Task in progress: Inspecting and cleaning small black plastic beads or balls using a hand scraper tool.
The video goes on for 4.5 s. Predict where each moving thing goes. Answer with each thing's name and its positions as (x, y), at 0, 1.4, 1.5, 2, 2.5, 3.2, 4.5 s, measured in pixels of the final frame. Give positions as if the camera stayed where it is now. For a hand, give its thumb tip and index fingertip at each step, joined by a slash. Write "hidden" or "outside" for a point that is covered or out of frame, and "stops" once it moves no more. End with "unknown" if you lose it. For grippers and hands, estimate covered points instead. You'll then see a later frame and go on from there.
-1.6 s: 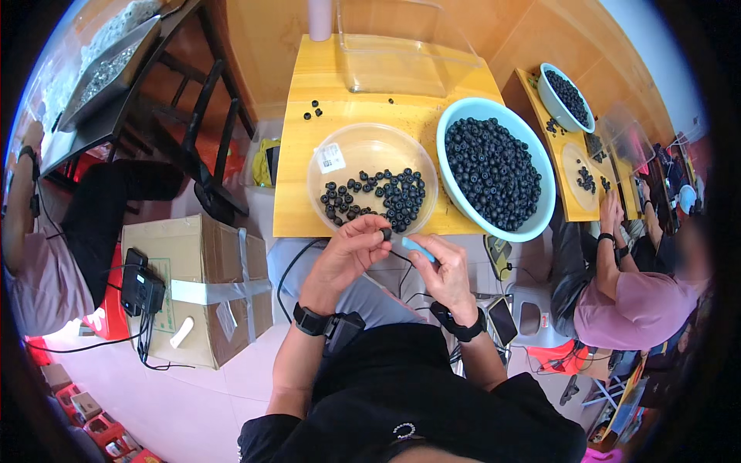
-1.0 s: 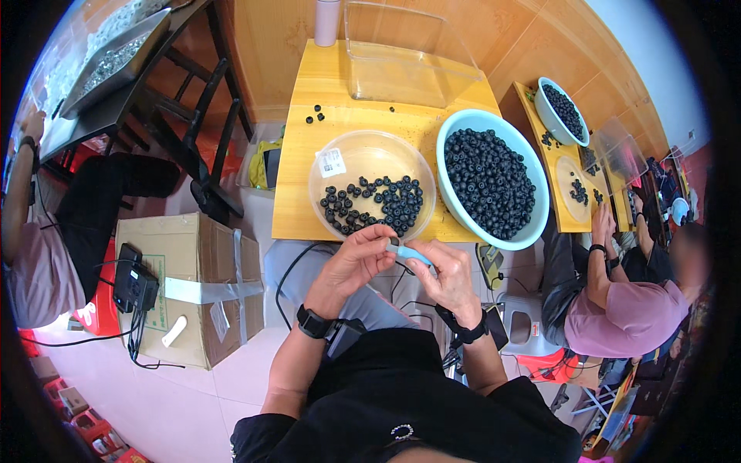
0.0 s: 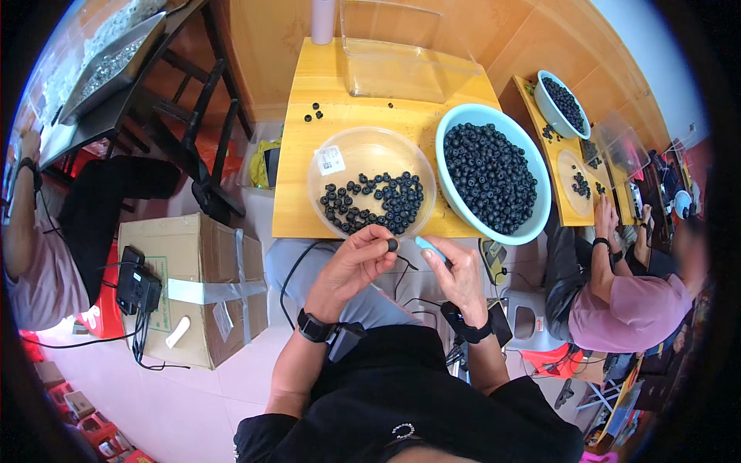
blue-handled scraper tool: (427, 247) (437, 236) (437, 251) (419, 258) (534, 219) (481, 245) (428, 253)
small black plastic bead: (391, 244) (395, 256) (402, 259) (399, 269) (522, 216) hidden hidden
left hand: (381, 243)/(386, 236) (387, 256)/(387, 249) (395, 259)/(395, 248) (394, 272)/(394, 258) (377, 233)/(376, 224) (383, 207)/(378, 200) (402, 235)/(407, 224)
right hand: (426, 251)/(425, 241) (435, 244)/(434, 234) (423, 258)/(423, 241) (399, 274)/(398, 267) (521, 223)/(526, 214) (480, 247)/(479, 236) (429, 259)/(429, 245)

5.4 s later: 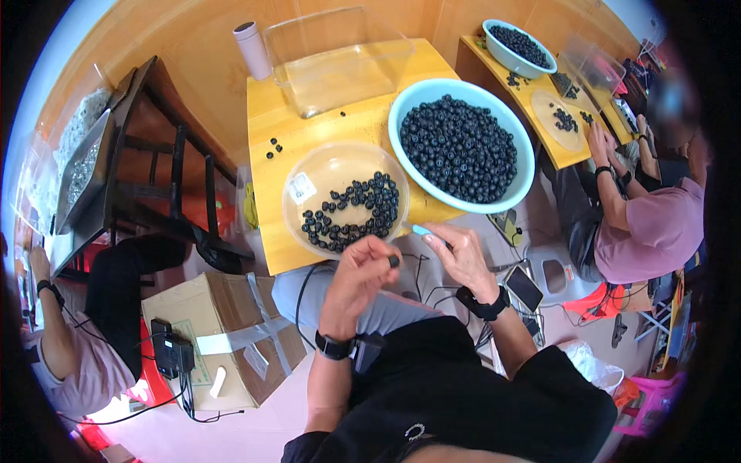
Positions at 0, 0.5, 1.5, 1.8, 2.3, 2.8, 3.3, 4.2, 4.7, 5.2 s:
blue-handled scraper tool: (426, 234) (414, 256) (417, 237) (429, 244) (421, 255) (442, 251) (508, 188) (433, 241) (429, 242) (408, 255)
small black plastic bead: (394, 260) (392, 247) (405, 284) (398, 259) (402, 267) (421, 265) (495, 181) hidden hidden hidden
small black plastic bead: hidden hidden hidden hidden hidden hidden hidden hidden (348, 230) (370, 252)
left hand: (387, 259)/(385, 250) (383, 249)/(383, 242) (397, 283)/(398, 273) (391, 262)/(388, 252) (396, 269)/(391, 263) (405, 265)/(409, 259) (341, 229)/(344, 225) (358, 233)/(353, 223) (347, 231)/(342, 224) (365, 256)/(366, 243)
right hand: (429, 234)/(427, 226) (415, 263)/(410, 247) (417, 240)/(417, 233) (415, 252)/(413, 239) (407, 272)/(406, 268) (423, 272)/(422, 262) (495, 193)/(502, 177) (431, 244)/(429, 236) (428, 246)/(425, 239) (408, 259)/(404, 248)

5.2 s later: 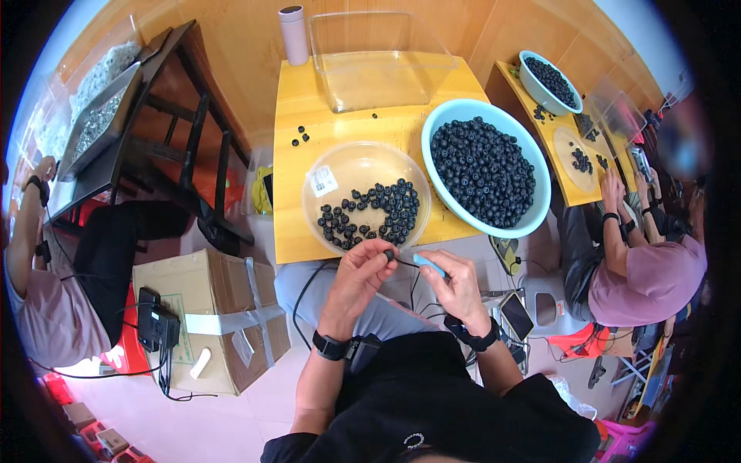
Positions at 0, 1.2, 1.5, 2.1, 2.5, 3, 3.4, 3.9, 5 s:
blue-handled scraper tool: (425, 264) (448, 246) (428, 271) (420, 277) (438, 267) (428, 277) (481, 253) (510, 227) (416, 269)
small black plastic bead: (388, 255) (399, 282) (399, 267) (400, 270) (403, 276) (409, 296) (460, 255) hidden hidden
left hand: (382, 257)/(385, 245) (392, 284)/(393, 274) (391, 270)/(392, 260) (390, 271)/(393, 264) (398, 277)/(396, 267) (402, 295)/(400, 282) (400, 278)/(400, 263) (362, 228)/(365, 217) (385, 259)/(388, 247)
right hand: (424, 267)/(422, 256) (439, 252)/(439, 241) (430, 277)/(428, 264) (420, 286)/(419, 271) (427, 275)/(426, 258) (410, 299)/(408, 288) (458, 264)/(459, 252) (500, 228)/(506, 214) (416, 277)/(416, 261)

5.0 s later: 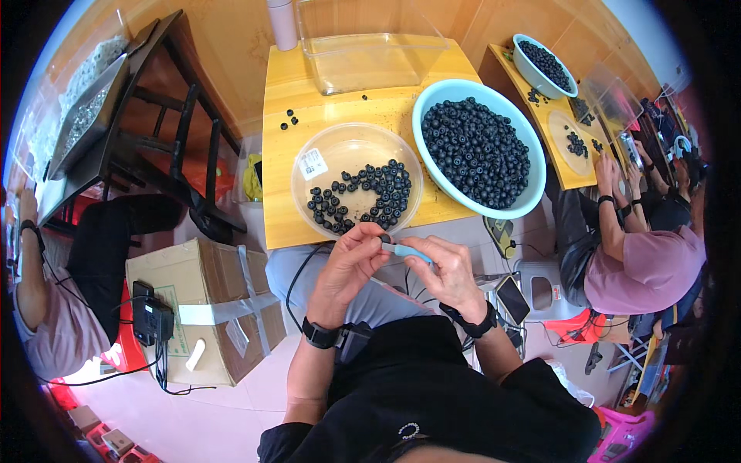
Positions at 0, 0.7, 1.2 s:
blue-handled scraper tool: (408, 251) (406, 252) (427, 230)
small black plastic bead: (384, 238) (386, 244) (389, 259)
left hand: (375, 242)/(377, 229) (375, 246)/(379, 236) (381, 258)/(386, 249)
right hand: (408, 260)/(407, 243) (407, 260)/(405, 242) (427, 233)/(427, 222)

